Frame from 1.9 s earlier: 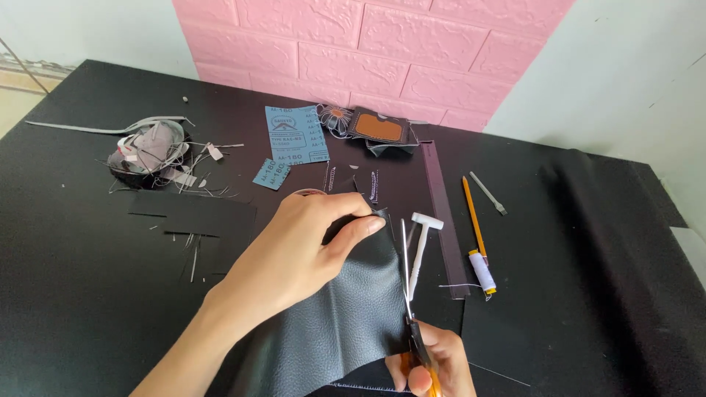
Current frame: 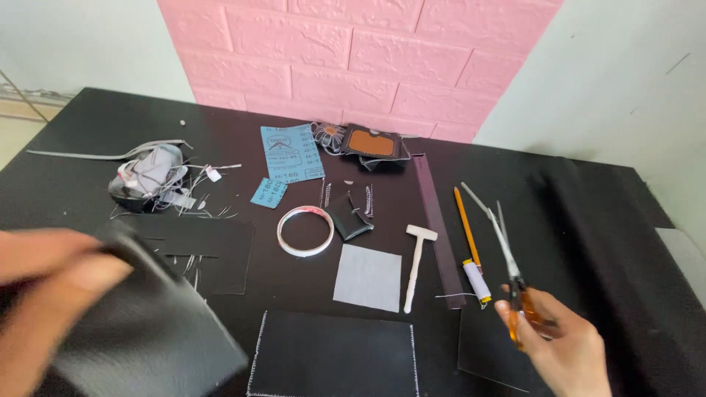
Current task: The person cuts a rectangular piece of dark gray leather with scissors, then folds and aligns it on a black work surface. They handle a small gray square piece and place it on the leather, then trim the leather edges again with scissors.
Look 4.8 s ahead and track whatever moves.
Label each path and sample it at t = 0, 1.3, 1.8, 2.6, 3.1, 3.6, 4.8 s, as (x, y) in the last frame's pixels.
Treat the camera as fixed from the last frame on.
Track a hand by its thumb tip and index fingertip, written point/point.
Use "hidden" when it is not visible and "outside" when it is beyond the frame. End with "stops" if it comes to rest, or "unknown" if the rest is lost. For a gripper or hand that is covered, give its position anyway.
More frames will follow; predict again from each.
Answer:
orange-handled scissors: (516, 285) (534, 312) stops
large dark leather sheet with gray backing: hidden (612, 192) (551, 239) stops
small leather square with gray backing: (368, 278) (368, 278) (368, 278) (374, 273) (374, 266) (371, 277) (379, 263)
small dark leather square: (489, 351) (489, 351) (486, 346) (484, 340) (531, 334) (417, 303) (377, 306)
right hand: (502, 309)/(504, 296) (649, 224)/(635, 220) (498, 342)/(496, 304) (447, 364)/(481, 337) (560, 316)/(562, 328) (356, 352)/(367, 338) (406, 303)/(411, 289)

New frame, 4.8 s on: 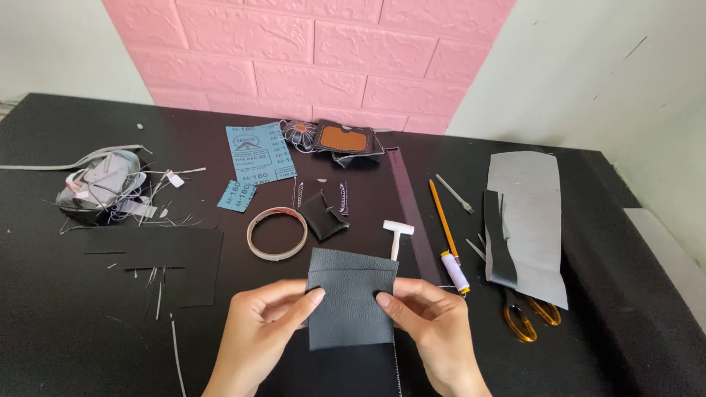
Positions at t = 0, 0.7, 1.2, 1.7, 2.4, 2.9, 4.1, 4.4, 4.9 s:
small leather square with gray backing: (353, 262) (351, 264) (355, 267) (357, 268) (358, 269) (353, 286) hidden hidden hidden
small dark leather square: (352, 308) (350, 309) (354, 311) (356, 312) (357, 313) (354, 335) (357, 367) stops
left hand: (319, 295)/(323, 292) (318, 295)/(321, 285) (322, 297)/(324, 286) (322, 297)/(327, 289) (322, 297)/(329, 292) (325, 316)/(327, 313) (324, 351)/(316, 370) stops
right hand: (384, 301)/(388, 286) (397, 285)/(391, 283) (399, 285)/(396, 279) (401, 284)/(397, 282) (402, 285)/(398, 283) (393, 304)/(386, 306) (390, 343)/(389, 344) stops

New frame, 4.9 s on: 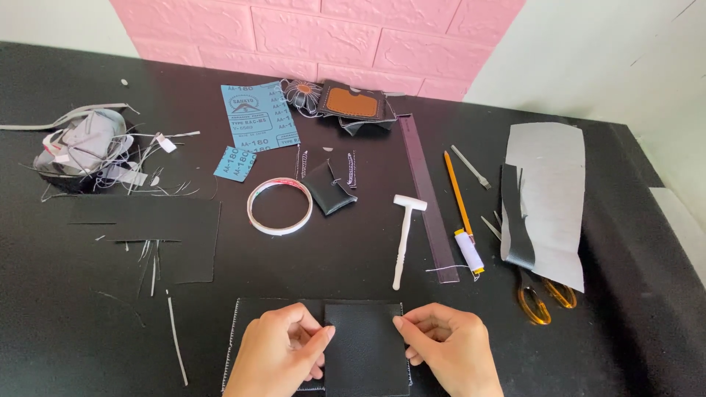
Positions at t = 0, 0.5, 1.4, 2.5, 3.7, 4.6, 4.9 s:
small leather square with gray backing: hidden hidden hidden hidden (375, 289) (370, 276) (371, 275)
small dark leather square: (365, 351) (366, 351) (366, 350) (365, 348) (373, 335) (369, 322) (372, 322)
left hand: (329, 330)/(319, 349) (332, 330)/(325, 346) (332, 331)/(325, 346) (331, 325)/(323, 343) (333, 319)/(324, 331) (327, 307)/(328, 316) (326, 307)/(329, 316)
right hand: (398, 323)/(399, 325) (397, 323)/(399, 326) (397, 322)/(399, 325) (395, 318)/(398, 324) (420, 304)/(418, 307) (414, 307)/(411, 291) (414, 306)/(412, 291)

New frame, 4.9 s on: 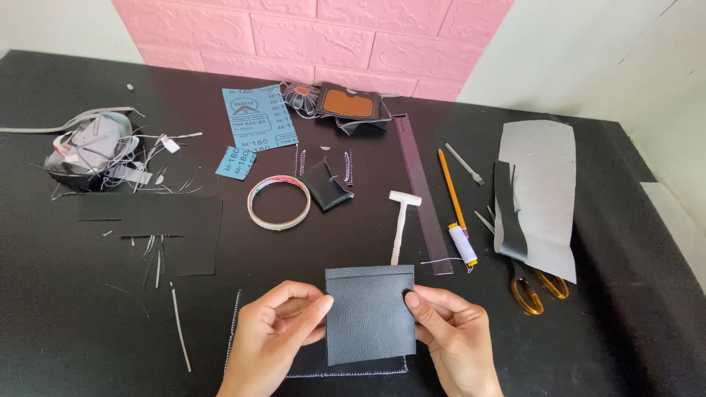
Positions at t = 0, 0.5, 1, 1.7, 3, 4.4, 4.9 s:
small leather square with gray backing: (370, 271) (369, 272) (367, 276) (363, 277) hidden (338, 310) (331, 299)
small dark leather square: (371, 318) (369, 320) (367, 322) (363, 324) (364, 347) hidden hidden
left hand: (326, 302)/(329, 311) (326, 302)/(328, 313) (325, 302)/(320, 314) (334, 308)/(341, 305) (354, 326)/(338, 353) (337, 321)/(348, 329) (338, 320)/(345, 333)
right hand: (413, 302)/(410, 287) (412, 302)/(408, 287) (410, 304)/(408, 290) (406, 305)/(402, 290) (381, 324)/(382, 301) (337, 372)/(338, 347) (328, 361)/(332, 368)

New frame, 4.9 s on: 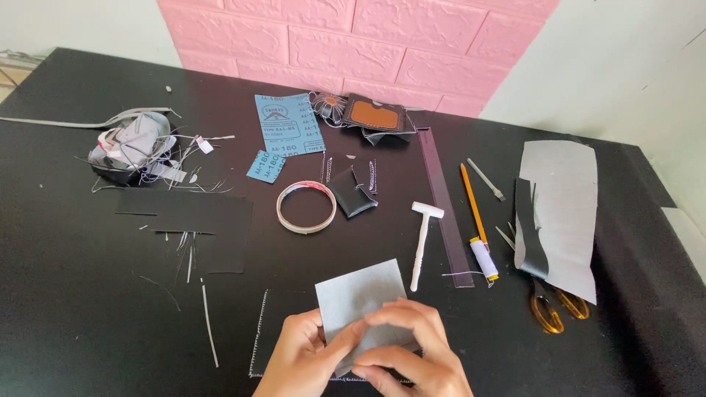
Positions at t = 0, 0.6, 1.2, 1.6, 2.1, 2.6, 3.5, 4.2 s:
small leather square with gray backing: (360, 303) (358, 313) (365, 326) (371, 328) (382, 327) (376, 327) (374, 323) (369, 325)
left hand: (365, 324)/(371, 338) (366, 329)/(363, 348) (381, 361)/(380, 346) (367, 370)/(377, 359) (370, 373)/(386, 342) (369, 373)/(382, 343) (356, 372)/(379, 338) (363, 322)/(376, 337)
right hand: (358, 363)/(361, 370) (361, 359)/(374, 341) (370, 360)/(394, 334) (371, 362)/(399, 336) (428, 374)/(433, 334) (404, 363)/(413, 356) (396, 361)/(428, 350) (408, 334)/(417, 289)

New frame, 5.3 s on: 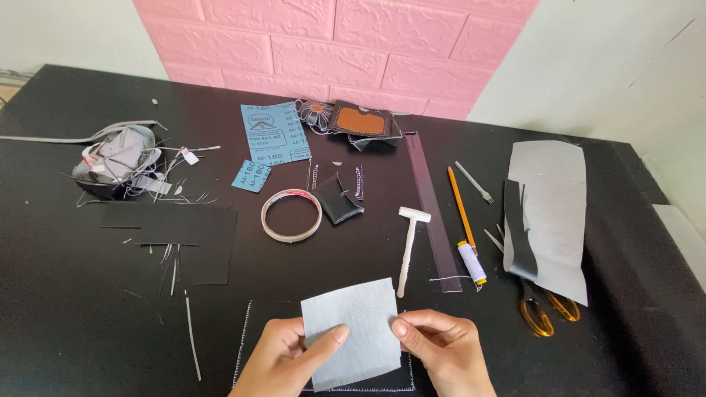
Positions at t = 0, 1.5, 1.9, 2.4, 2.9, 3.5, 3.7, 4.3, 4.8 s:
small leather square with gray backing: (353, 333) (345, 323) (380, 283) (377, 241) (370, 261) (372, 300) (372, 304) hidden hidden
small dark leather square: hidden hidden (384, 289) (404, 272) (371, 310) (369, 344) (371, 348) stops
left hand: (345, 328)/(355, 343) (339, 319)/(338, 348) (338, 315)/(359, 283) (391, 271)/(343, 312) (373, 295)/(375, 305) (349, 328)/(321, 346) (334, 340)/(336, 304) (324, 385)/(324, 340) (325, 383)/(339, 344)
right hand: (396, 325)/(392, 317) (337, 379)/(342, 349) (397, 318)/(393, 315) (423, 296)/(409, 270) (409, 289)/(409, 280) (401, 331)/(399, 328) (401, 336)/(399, 338) (405, 343)/(402, 346) (404, 343)/(403, 347)

